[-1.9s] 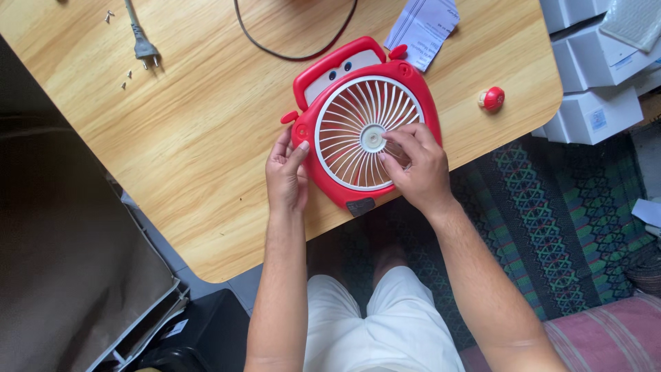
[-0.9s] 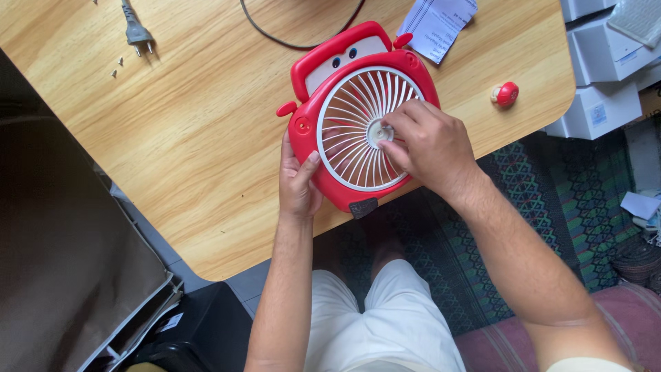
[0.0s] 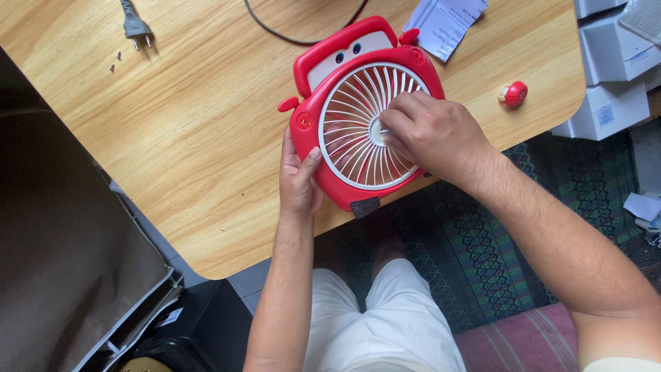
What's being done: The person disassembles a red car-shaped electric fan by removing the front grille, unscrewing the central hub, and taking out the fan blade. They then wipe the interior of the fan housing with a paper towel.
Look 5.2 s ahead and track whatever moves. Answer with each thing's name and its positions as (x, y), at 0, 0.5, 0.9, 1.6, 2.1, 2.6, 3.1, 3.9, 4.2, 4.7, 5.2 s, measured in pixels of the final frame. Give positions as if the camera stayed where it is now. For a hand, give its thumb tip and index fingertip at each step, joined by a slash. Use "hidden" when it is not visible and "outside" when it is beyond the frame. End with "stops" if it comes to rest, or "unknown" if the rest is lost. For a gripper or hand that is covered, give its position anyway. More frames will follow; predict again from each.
small white plastic ring: (381, 131) (380, 130) (382, 129) (381, 128) (402, 127) (487, 121) (483, 115) stops
black-handled screwdriver: (387, 131) (386, 126) hidden hidden hidden (502, 135) (501, 131) (404, 147) hidden hidden hidden
left hand: (318, 150)/(302, 116) (316, 149)/(301, 115) (316, 150)/(299, 116) (316, 151)/(301, 119) (315, 148)/(300, 118) (310, 143)/(294, 116) (314, 143)/(294, 115) (317, 150)/(312, 125) (315, 154)/(312, 125) (314, 156)/(310, 122) (308, 152)/(304, 119)
right hand: (388, 140)/(390, 118) (387, 140)/(388, 113) (386, 144)/(383, 108) (386, 143)/(384, 110) (402, 139)/(412, 109) (483, 129)/(495, 112) (482, 125)/(498, 105) (391, 158)/(395, 138) (383, 159)/(394, 121) (392, 152)/(396, 127) (382, 170)/(384, 140)

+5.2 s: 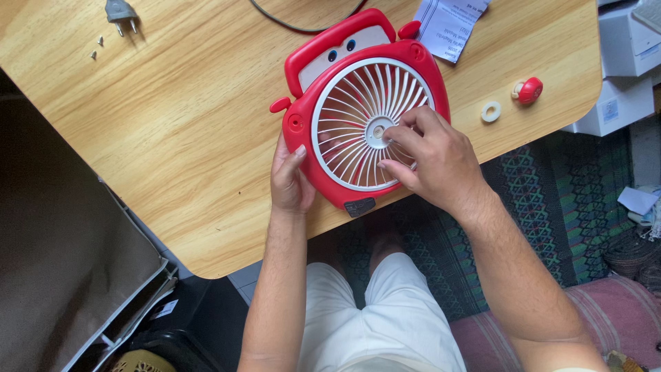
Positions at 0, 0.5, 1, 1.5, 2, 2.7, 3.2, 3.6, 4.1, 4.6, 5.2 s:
round white fan grille: (376, 127) (378, 126) (375, 122) (371, 123) (374, 125) (401, 134) (431, 129) (462, 122) (467, 124) (470, 126) (466, 130)
small white plastic ring: (491, 111) (491, 111) (491, 111) (491, 111) (491, 111) (490, 113) (511, 131) (495, 137) (479, 130) (477, 130) (472, 135)
black-handled screwdriver: hidden hidden hidden hidden hidden (498, 129) (517, 147) hidden hidden hidden hidden
left hand: (304, 149)/(300, 111) (302, 142)/(299, 112) (310, 138)/(277, 107) (344, 147)/(338, 125) (340, 148)/(341, 129) (359, 159)/(355, 95) (355, 120)/(348, 95) (378, 116)/(371, 92) (386, 119)/(379, 95) stops
right hand: (384, 168)/(387, 136) (393, 153)/(403, 122) (414, 141)/(421, 113) (410, 140)/(411, 122) (405, 137)/(408, 116) (473, 122)/(494, 104) (489, 139)/(509, 118) (465, 149)/(484, 122) (450, 145)/(466, 119) (450, 147)/(465, 120) (455, 143)/(462, 123)

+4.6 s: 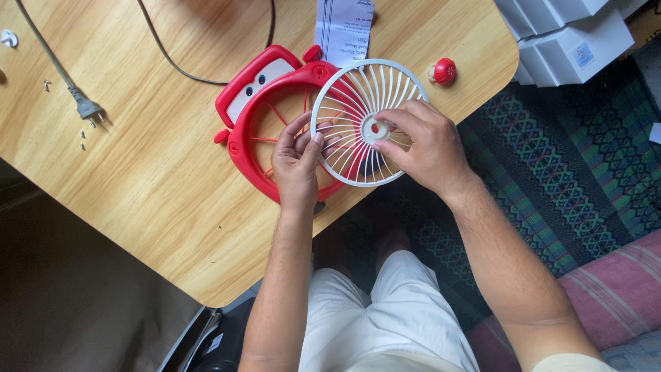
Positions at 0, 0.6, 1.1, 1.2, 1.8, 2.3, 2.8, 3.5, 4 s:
red car-shaped fan front housing: (293, 130) (293, 130) (293, 130) (293, 130) (293, 130) (293, 130) (293, 130) (281, 140) (275, 150)
round white fan grille: (372, 125) (371, 130) (367, 128) (368, 128) (369, 122) (373, 119) (396, 93) (418, 92) (418, 92)
small white plastic ring: (376, 128) (374, 134) (371, 132) (372, 132) (372, 126) (376, 122) (398, 97) (424, 91) (424, 91)
red round hub cap: (443, 71) (443, 71) (443, 71) (443, 71) (436, 67) (445, 70) (463, 62) (472, 54) (518, 51)
left hand: (319, 132)/(310, 112) (318, 134)/(309, 114) (315, 134)/(306, 114) (316, 135)/(308, 115) (313, 130)/(306, 112) (316, 125)/(307, 107) (345, 89)/(332, 68) (352, 114)/(320, 71) (343, 137)/(330, 91)
right hand: (375, 145)/(379, 118) (380, 140)/(379, 121) (376, 142)/(375, 124) (377, 141)/(376, 122) (426, 87)/(439, 53) (432, 79)/(439, 58) (448, 74)/(459, 40) (465, 84)/(475, 53) (405, 121)/(404, 97)

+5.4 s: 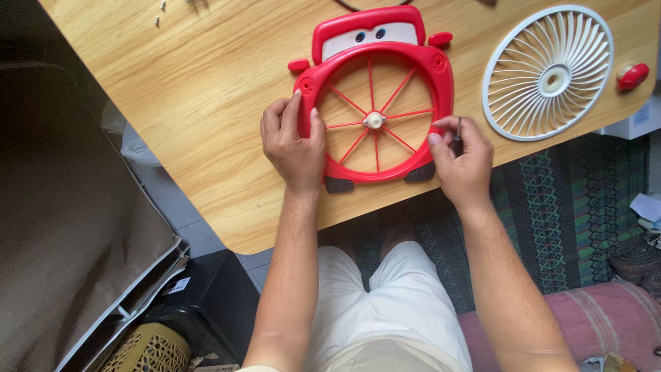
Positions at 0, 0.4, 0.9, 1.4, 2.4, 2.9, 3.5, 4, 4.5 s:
red car-shaped fan front housing: (373, 107) (368, 129) (332, 221) outside hidden outside outside outside outside
black-handled screwdriver: (458, 138) (457, 135) (452, 174) (599, 331) outside outside outside outside outside
left hand: (313, 109)/(297, 88) (312, 120)/(283, 92) (273, 170)/(247, 126) outside/(296, 333) outside outside outside outside outside
right hand: (434, 133)/(440, 124) (430, 135)/(455, 102) (419, 176)/(442, 133) (543, 330)/(594, 269) outside outside outside outside outside

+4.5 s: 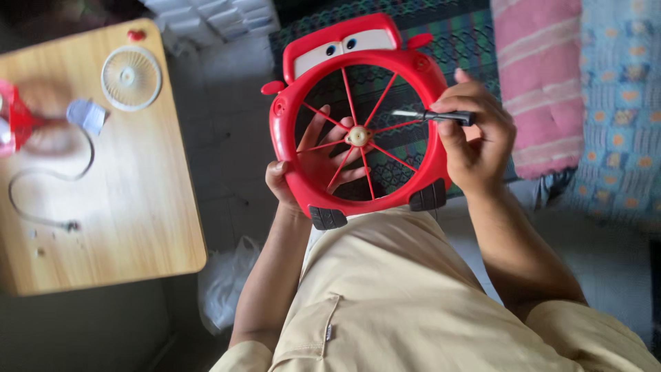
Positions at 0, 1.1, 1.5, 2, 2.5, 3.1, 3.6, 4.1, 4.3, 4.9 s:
red car-shaped fan front housing: (358, 127) (259, 203) (197, 214) (115, 236) (63, 222) (53, 208) (65, 207) (66, 206) (60, 208) (59, 210)
black-handled screwdriver: (439, 117) (272, 211) (178, 222) (68, 241) (4, 221) outside outside outside outside (2, 192)
small metal screw: hidden (275, 204) (171, 234) (75, 255) (15, 233) outside (16, 210) (5, 212) (13, 208) (19, 207)
left hand: (282, 164)/(326, 108) (205, 268)/(232, 187) (154, 284)/(174, 208) (99, 311)/(102, 239) (60, 295)/(57, 232) (57, 277)/(51, 221) (62, 273)/(58, 217) (62, 271)/(56, 216) (60, 274)/(51, 218) (55, 276)/(54, 220)
right hand: (441, 120)/(440, 108) (268, 218)/(267, 195) (183, 226)/(174, 208) (65, 239)/(54, 229) (0, 216)/outside outside outside outside outside (0, 191)/outside

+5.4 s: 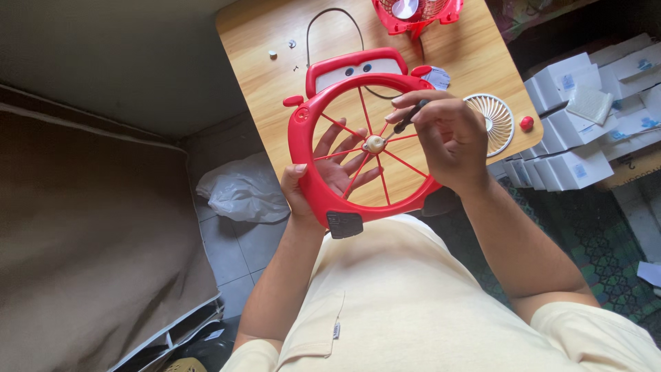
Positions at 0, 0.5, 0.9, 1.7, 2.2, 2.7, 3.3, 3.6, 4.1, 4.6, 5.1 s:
red car-shaped fan front housing: (367, 142) (366, 139) (366, 139) (367, 141) (361, 141) (340, 144) (343, 150) (346, 145) (346, 131) (358, 136) (362, 144)
black-handled screwdriver: (406, 121) (424, 103) (400, 138) (401, 136) (401, 134) (418, 116) (414, 123) (415, 122) (450, 95) (402, 138) (395, 150)
small metal screw: (386, 141) (385, 140) (387, 142) (387, 142) (389, 139) (403, 118) (407, 127) (405, 127) hidden hidden hidden
left hand: (305, 166)/(341, 121) (302, 170)/(340, 119) (308, 173)/(342, 121) (306, 170)/(343, 121) (307, 169)/(340, 123) (299, 159)/(322, 130) (303, 162)/(325, 142) (305, 159)/(328, 138) (298, 155)/(324, 121) (296, 181)/(330, 119) (298, 189)/(333, 123)
right hand: (417, 115)/(420, 112) (409, 118)/(408, 100) (385, 147)/(393, 136) (392, 144)/(392, 132) (394, 137)/(398, 131) (406, 117)/(408, 113) (408, 124)/(411, 122) (411, 123)/(412, 120) (435, 98)/(441, 88) (403, 144)/(413, 126) (388, 156)/(401, 137)

